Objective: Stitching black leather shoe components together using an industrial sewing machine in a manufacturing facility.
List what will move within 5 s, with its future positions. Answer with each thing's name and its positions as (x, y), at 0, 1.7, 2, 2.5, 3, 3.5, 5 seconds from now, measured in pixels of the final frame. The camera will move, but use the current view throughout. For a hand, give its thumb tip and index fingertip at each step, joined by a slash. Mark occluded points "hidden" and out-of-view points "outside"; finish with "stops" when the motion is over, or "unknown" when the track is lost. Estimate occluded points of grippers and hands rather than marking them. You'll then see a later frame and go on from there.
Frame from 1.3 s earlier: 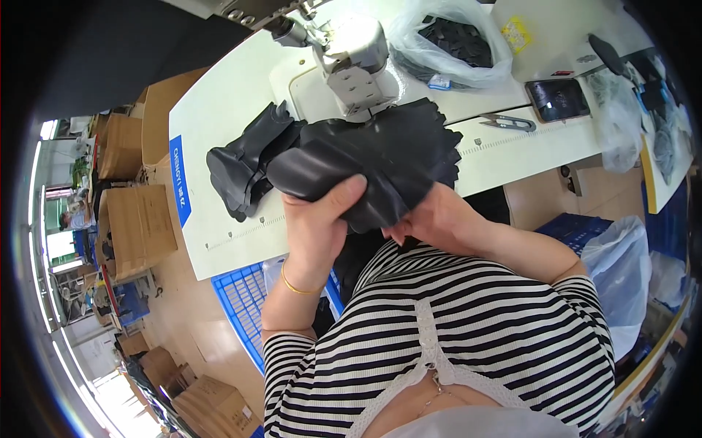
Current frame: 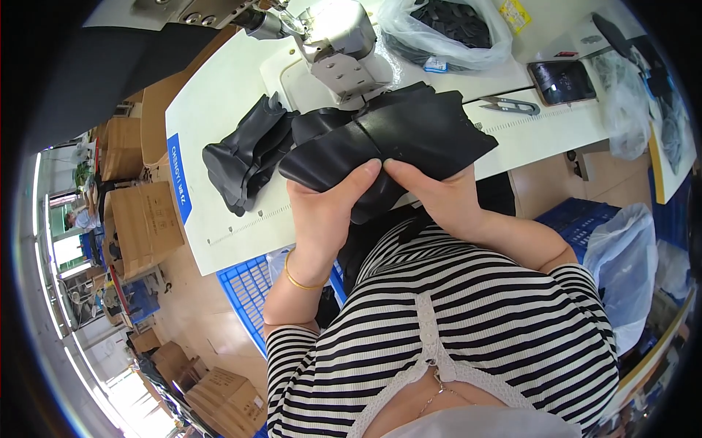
black leather shoe panel: (386, 140) (389, 137) (385, 136) (384, 136) (345, 74) (329, 45) (334, 49)
left hand: (375, 164)/(360, 145) (377, 162)/(363, 138) (371, 159)/(355, 136) (363, 157)/(344, 126) (320, 101)/(310, 78) (297, 44)/(292, 39) (297, 55)/(292, 39)
right hand: (393, 167)/(392, 147) (395, 162)/(396, 140) (400, 155)/(395, 140) (417, 150)/(404, 145) (399, 68)/(387, 63) (362, 10)/(364, 28) (370, 22)/(364, 32)

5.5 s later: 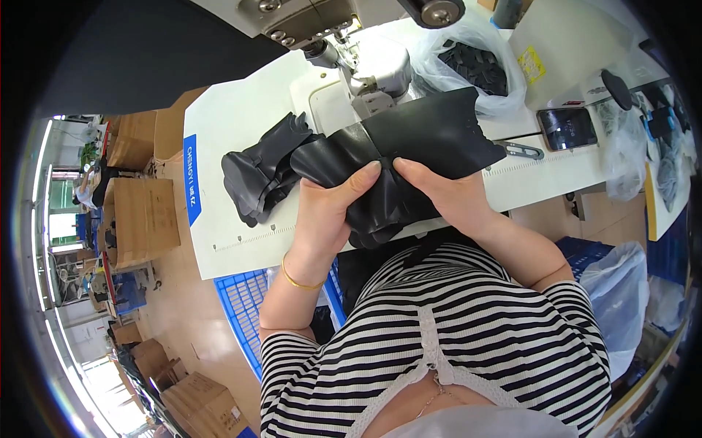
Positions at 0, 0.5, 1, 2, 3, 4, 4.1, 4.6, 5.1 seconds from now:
black leather shoe panel: (395, 146) (394, 152) (394, 157) (372, 106) (377, 81) (370, 84) (366, 107) (284, 156) (269, 161)
black leather shoe panel: (389, 212) (389, 212) (389, 212) (389, 212) (389, 212) (389, 212) (389, 212) (389, 212) (357, 186)
small black tab: (373, 172) (387, 166) (386, 168) (358, 112) hidden hidden (357, 114) (299, 143) (261, 165)
left hand: (376, 166)/(370, 145) (379, 172)/(368, 152) (354, 156)/(353, 148) (346, 115)/(343, 99) (340, 73)/(337, 69) (304, 72)/(310, 63) (305, 98)/(305, 85) (246, 151)/(252, 149) (325, 179)/(309, 164)
right hand: (404, 165)/(399, 140) (402, 176)/(397, 153) (400, 174)/(397, 154) (426, 96)/(413, 109) (423, 53)/(407, 66) (420, 65)/(408, 75) (422, 96)/(411, 103) (387, 171)/(386, 143) (383, 194)/(364, 143)

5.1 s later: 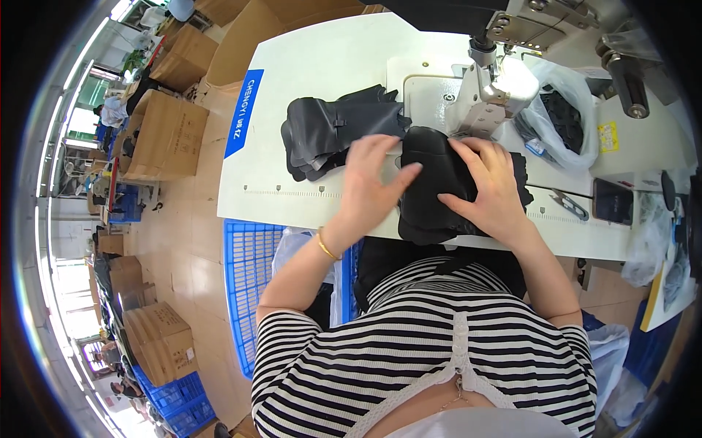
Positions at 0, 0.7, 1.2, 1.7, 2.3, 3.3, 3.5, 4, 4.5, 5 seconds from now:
black leather shoe panel: (450, 181) (459, 185) (467, 191) (471, 187) (461, 173) (480, 187) stops
small black tab: hidden hidden hidden (559, 101) (461, 181) hidden hidden hidden hidden hidden
left hand: (403, 160)/(394, 140) (439, 163)/(444, 151) (457, 177)/(457, 173) (454, 184)/(454, 172) (456, 183)/(455, 180) (470, 200)/(470, 173) (472, 202)/(473, 174) (479, 199)/(475, 176) stops
right hand: (452, 196)/(457, 143) (472, 183)/(483, 154) (520, 137)/(524, 130) (560, 103)/(564, 104) (477, 202)/(472, 184) (496, 202)/(493, 184) (492, 208)/(491, 189) stops

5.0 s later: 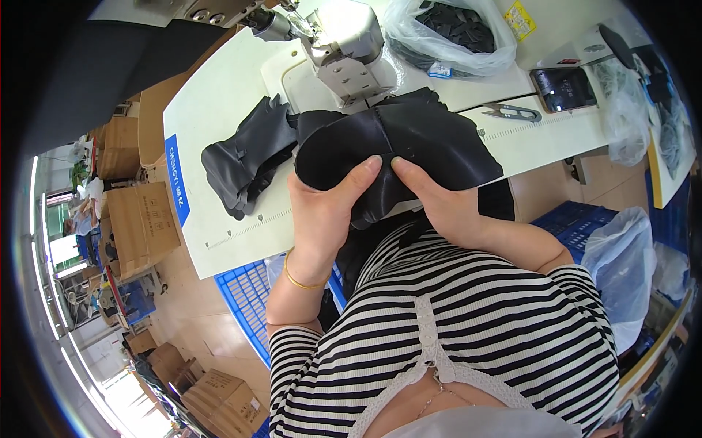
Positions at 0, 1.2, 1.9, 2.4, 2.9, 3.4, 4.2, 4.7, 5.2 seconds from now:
black leather shoe panel: (395, 148) (369, 111) (339, 46) (336, 46) (336, 42) (331, 47) (372, 116) (374, 122) (372, 125)
small black tab: hidden hidden hidden hidden hidden hidden (352, 141) (369, 134) (367, 134)
left hand: (377, 162)/(363, 137) (339, 130)/(322, 107) (307, 48)/(296, 41) (303, 46)/(292, 40) (300, 46)/(293, 38) (284, 45)/(287, 35) (341, 147)/(334, 116) (363, 142)/(344, 114) (356, 138)/(339, 111)

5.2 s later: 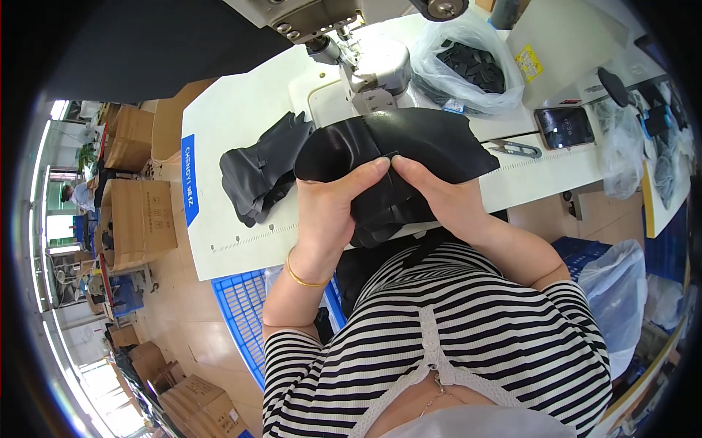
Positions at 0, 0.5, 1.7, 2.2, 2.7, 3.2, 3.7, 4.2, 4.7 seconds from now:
black leather shoe panel: (395, 150) (394, 150) (385, 141) (371, 81) (372, 79) (374, 77) (368, 75) (366, 100) (270, 145)
small black tab: (389, 158) (387, 159) (375, 150) hidden hidden hidden hidden (355, 102) (254, 148)
left hand: (380, 160)/(367, 135) (380, 166)/(371, 141) (365, 154)/(358, 128) (344, 75)/(336, 65) (340, 72)/(335, 58) (339, 72)/(334, 59) (327, 70)/(330, 62) (292, 86)/(305, 85) (226, 142)/(242, 149)
right hand: (400, 162)/(396, 145) (399, 164)/(397, 149) (418, 134)/(410, 128) (419, 51)/(410, 58) (418, 47)/(407, 51) (417, 46)/(405, 50) (410, 43)/(402, 49) (424, 82)/(416, 90) (398, 147)/(398, 127)

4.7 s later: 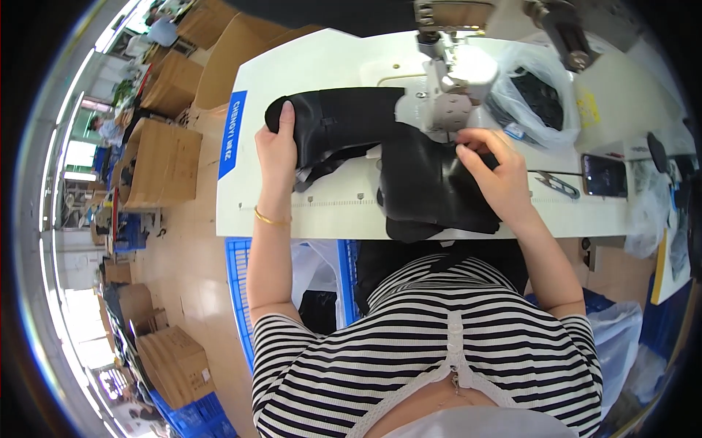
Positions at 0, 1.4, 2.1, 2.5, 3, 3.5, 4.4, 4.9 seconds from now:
black leather shoe panel: (439, 183) (443, 184) (453, 180) (457, 184) (445, 184) (443, 182) (437, 176) (434, 177)
small black tab: hidden hidden hidden (525, 87) (470, 176) (449, 178) hidden hidden
left hand: (290, 103)/(301, 115) (404, 151)/(375, 169) (444, 177)/(445, 160) (450, 179)/(440, 165) (431, 157)/(431, 168) (438, 179)/(436, 168) (418, 160)/(418, 145) (433, 175)/(431, 148)
right hand: (461, 153)/(464, 135) (435, 185)/(436, 141) (490, 125)/(491, 115) (528, 95)/(532, 96) (484, 161)/(480, 165) (463, 189)/(466, 192) (459, 231)/(465, 226) (443, 246)/(440, 220)

